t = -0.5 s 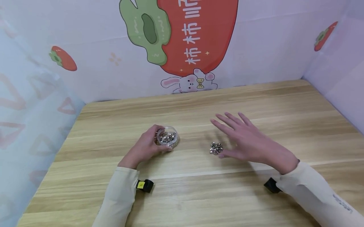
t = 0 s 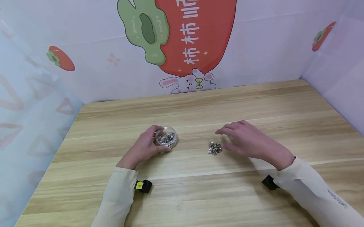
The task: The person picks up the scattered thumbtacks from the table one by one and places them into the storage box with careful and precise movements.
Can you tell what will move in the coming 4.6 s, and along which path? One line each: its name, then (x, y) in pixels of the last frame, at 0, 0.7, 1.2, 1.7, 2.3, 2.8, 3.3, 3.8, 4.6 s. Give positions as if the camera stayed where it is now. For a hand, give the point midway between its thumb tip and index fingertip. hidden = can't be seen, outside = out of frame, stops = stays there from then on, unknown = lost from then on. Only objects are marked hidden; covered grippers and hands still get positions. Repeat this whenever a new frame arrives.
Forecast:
small round clear plastic storage box: (166, 137) (166, 138) (166, 138) (167, 138) (174, 134) (177, 132) stops
silver thumbtack: hidden (218, 145) (219, 143) (208, 135) (173, 124) (181, 119) (177, 122) hidden hidden
left hand: (164, 140) (164, 139) (164, 140) (164, 140) (173, 135) stops
right hand: (218, 141) (218, 147) (218, 145) (206, 138) (171, 128) (176, 122) (174, 125) (191, 124) (216, 143)

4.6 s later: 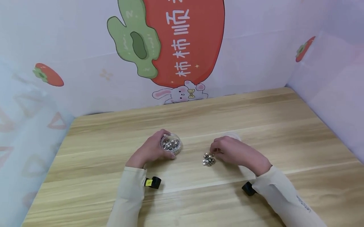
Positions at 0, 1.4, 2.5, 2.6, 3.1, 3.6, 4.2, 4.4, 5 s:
silver thumbtack: (211, 153) (209, 149) (171, 140) (170, 140) hidden hidden hidden hidden hidden
right hand: (210, 156) (208, 151) (167, 142) (167, 142) (163, 137) (175, 140) (200, 140) (204, 146) (207, 155)

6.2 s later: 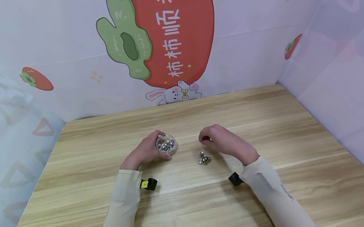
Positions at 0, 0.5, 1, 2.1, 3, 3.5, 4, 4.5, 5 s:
silver thumbtack: (200, 142) (176, 142) (164, 139) hidden hidden hidden hidden hidden hidden
silver thumbtack: hidden hidden hidden hidden hidden (201, 153) (200, 151) (198, 144) (173, 141)
right hand: (198, 144) (173, 145) (161, 143) (168, 141) (198, 150) (199, 154) (200, 152) (197, 147) (170, 143)

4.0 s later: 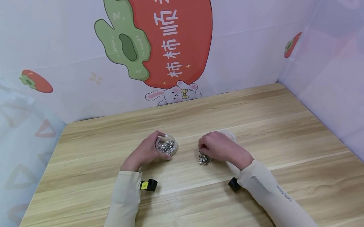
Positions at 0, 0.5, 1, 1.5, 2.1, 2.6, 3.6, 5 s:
silver thumbtack: (200, 151) (198, 145) (172, 141) (161, 140) hidden hidden hidden hidden
right hand: (200, 152) (197, 147) (170, 144) (159, 144) (153, 140) (162, 142) (203, 152) (209, 157)

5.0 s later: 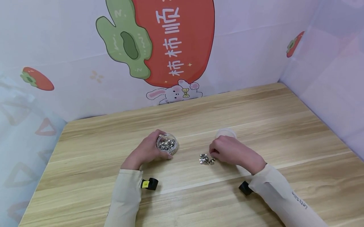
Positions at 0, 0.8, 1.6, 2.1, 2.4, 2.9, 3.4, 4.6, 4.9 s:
silver thumbtack: (212, 155) (189, 142) (164, 136) hidden hidden hidden hidden hidden hidden
right hand: (210, 157) (186, 144) (160, 139) (154, 140) (158, 142) (192, 146) (206, 149) (213, 157) (213, 150)

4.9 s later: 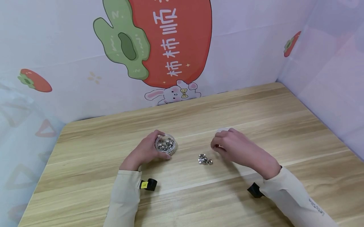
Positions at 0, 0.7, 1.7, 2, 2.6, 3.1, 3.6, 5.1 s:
silver thumbtack: (213, 148) (171, 140) hidden hidden hidden hidden hidden hidden
silver thumbtack: hidden hidden hidden hidden hidden hidden (210, 160) (189, 141)
right hand: (212, 150) (170, 144) (156, 141) (157, 141) (192, 149) (204, 152) (207, 162) (187, 144)

